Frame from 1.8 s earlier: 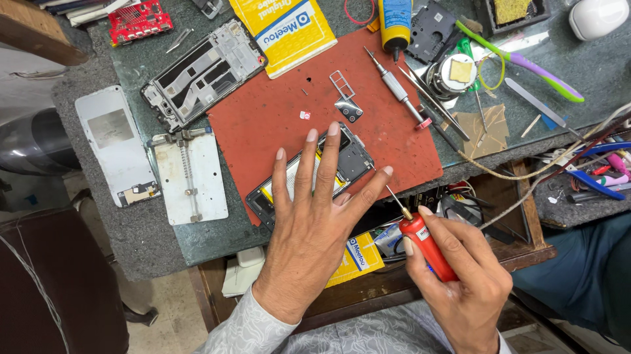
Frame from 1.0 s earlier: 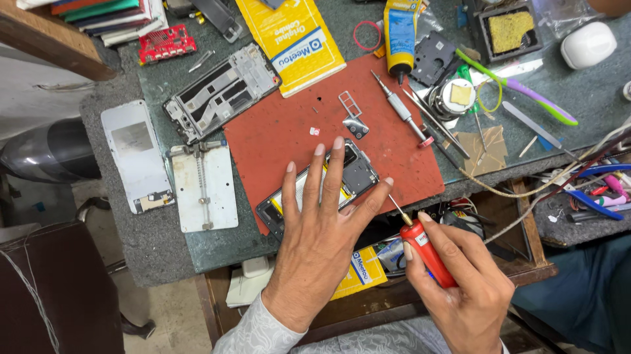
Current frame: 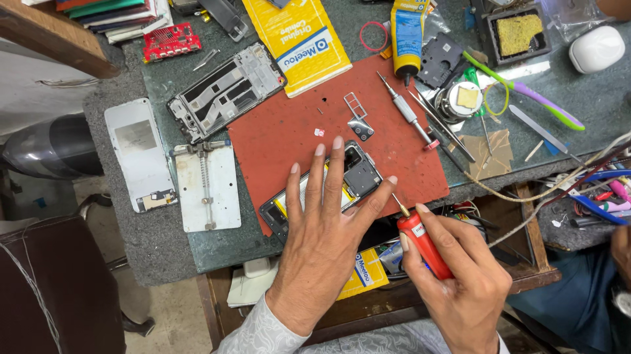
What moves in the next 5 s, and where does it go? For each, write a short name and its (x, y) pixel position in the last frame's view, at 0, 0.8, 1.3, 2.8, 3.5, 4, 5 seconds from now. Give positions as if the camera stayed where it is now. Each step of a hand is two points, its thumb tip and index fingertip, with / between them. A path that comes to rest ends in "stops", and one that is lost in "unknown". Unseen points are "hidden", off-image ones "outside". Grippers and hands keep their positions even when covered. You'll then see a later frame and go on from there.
red rotary tool with metal rod: (423, 244) (413, 226) (420, 229) (364, 329) (405, 285) (398, 221) (388, 205)
left hand: (358, 211)/(392, 173) (358, 212)/(387, 169) (341, 217)/(379, 166) (240, 307)/(236, 290) (214, 273)/(223, 276) (300, 249)/(256, 204) (299, 241)/(247, 207)
right hand: (407, 241)/(422, 207) (396, 223)/(410, 188) (403, 228)/(419, 195) (351, 344)/(349, 300) (398, 304)/(383, 259) (395, 242)/(360, 210) (393, 226)/(357, 199)

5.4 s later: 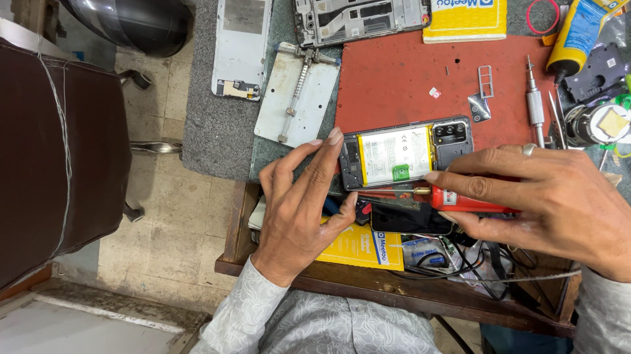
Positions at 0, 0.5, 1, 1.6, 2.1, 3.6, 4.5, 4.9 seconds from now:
red rotary tool with metal rod: (470, 200) (484, 197) (475, 196) (477, 196) (470, 194) (442, 251) (502, 263) (514, 204)
left hand: (353, 197)/(334, 138) (354, 196)/(333, 138) (354, 196)/(334, 138) (356, 196)/(334, 139) (354, 195)/(334, 139) (341, 201)/(337, 175) (256, 184)/(262, 190) (349, 199)/(330, 153)
right hand: (463, 220)/(438, 178) (476, 213)/(449, 174) (467, 211)/(440, 175) (470, 213)/(443, 175) (465, 212)/(436, 174) (425, 252)/(427, 215) (485, 271)/(490, 226) (508, 223)/(486, 176)

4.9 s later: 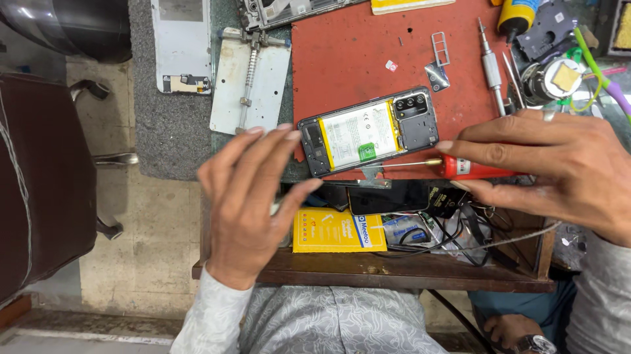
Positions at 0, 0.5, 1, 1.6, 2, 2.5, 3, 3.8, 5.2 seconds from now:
red rotary tool with metal rod: (479, 168) (478, 152) (523, 141) (550, 133) (528, 135) (487, 142) (466, 167) (474, 273) (424, 231)
left hand: (316, 183)/(290, 138) (330, 184)/(304, 128) (329, 186)/(304, 128) (329, 187)/(304, 128) (329, 185)/(304, 128) (329, 186)/(304, 124) (337, 200)/(322, 166) (249, 206)/(253, 213) (381, 168)/(362, 98)
right hand: (476, 188)/(449, 144) (475, 177)/(443, 138) (518, 167)/(481, 129) (536, 163)/(502, 122) (516, 163)/(480, 124) (485, 164)/(446, 131) (464, 190)/(433, 146) (449, 276)/(454, 232) (414, 243)/(402, 218)

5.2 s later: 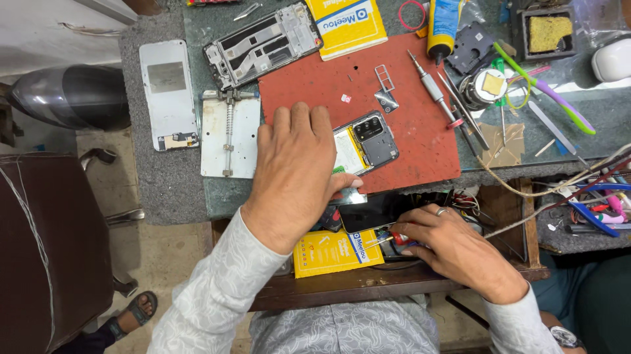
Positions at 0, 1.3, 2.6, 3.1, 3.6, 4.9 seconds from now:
silver SIM tray: (385, 78) (399, 108) (372, 170) (363, 173) (357, 179) (372, 177)
small white and red SIM card: (345, 98) hidden hidden (351, 171) (354, 175) hidden
left hand: (355, 184)/(324, 128) (350, 106)/(342, 100) (336, 172)/(343, 157) (333, 176)/(343, 168) (339, 181)/(344, 173) (359, 191)/(365, 179)
right hand: (405, 250)/(390, 228) (411, 115)/(413, 105) (387, 172)/(385, 154) (374, 179)/(379, 168) (368, 191)/(371, 178) (376, 191)/(386, 163)

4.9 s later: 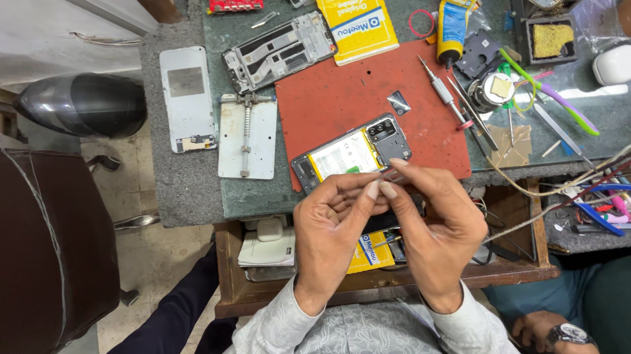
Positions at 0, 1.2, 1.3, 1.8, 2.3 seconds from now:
open phone with yellow-edged battery: (351, 155) (365, 141) (365, 132) (386, 158) (379, 154)
silver SIM tray: (386, 175) (432, 155) (432, 153) (432, 147) (418, 146)
left hand: (373, 189)/(379, 178) (341, 163)/(353, 125) (340, 161)/(356, 123) (349, 192)/(377, 151) (352, 190)/(373, 149)
right hand: (390, 188)/(401, 161) (448, 161)/(433, 133) (448, 159)/(432, 130) (444, 151)/(438, 124) (431, 146)/(422, 127)

